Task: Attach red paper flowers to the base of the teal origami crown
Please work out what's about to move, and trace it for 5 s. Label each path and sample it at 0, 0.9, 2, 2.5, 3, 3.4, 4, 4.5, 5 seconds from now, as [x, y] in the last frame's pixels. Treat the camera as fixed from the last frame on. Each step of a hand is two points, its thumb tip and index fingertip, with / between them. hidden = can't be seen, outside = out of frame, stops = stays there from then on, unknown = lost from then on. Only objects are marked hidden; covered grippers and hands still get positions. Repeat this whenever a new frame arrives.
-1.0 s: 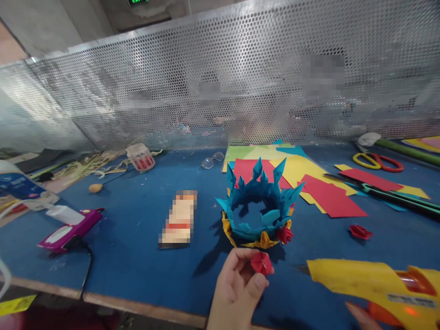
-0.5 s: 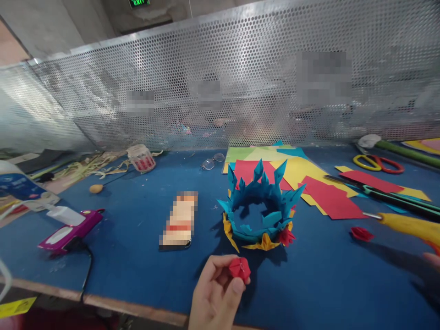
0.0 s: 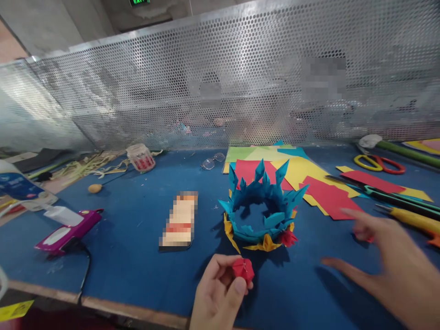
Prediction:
red paper flower: [243, 270] [255, 280] [244, 253] [246, 255] stops
teal origami crown: [261, 211] [260, 210] [265, 221] stops
left hand: [247, 271]/[242, 262] [260, 277]/[252, 269] [247, 247]/[240, 246] [250, 247]/[240, 247] [247, 245]/[240, 246] [242, 248]/[247, 243] [245, 254]/[243, 241] [252, 264]/[253, 240] [247, 263]/[251, 247]
right hand: [328, 252]/[329, 213] [290, 241]/[278, 224] [295, 256]/[280, 246] stops

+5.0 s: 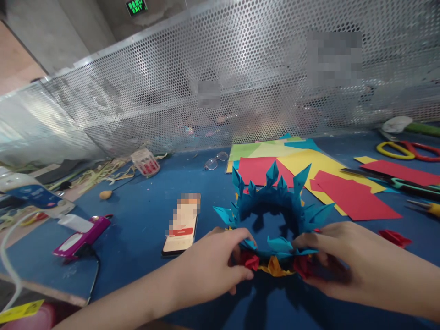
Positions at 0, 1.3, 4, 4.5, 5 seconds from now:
left hand: [250, 272]/[256, 253] [235, 269]/[250, 264] [239, 269]/[254, 267] [242, 270]/[254, 267] [251, 269]/[250, 262]

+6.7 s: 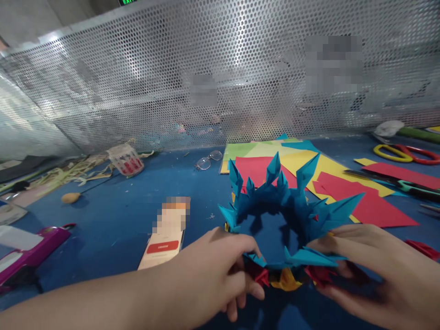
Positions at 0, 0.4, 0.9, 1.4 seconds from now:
right hand: [326, 274]/[311, 254] [326, 272]/[311, 253] [309, 279]/[298, 248] [324, 278]/[310, 254]

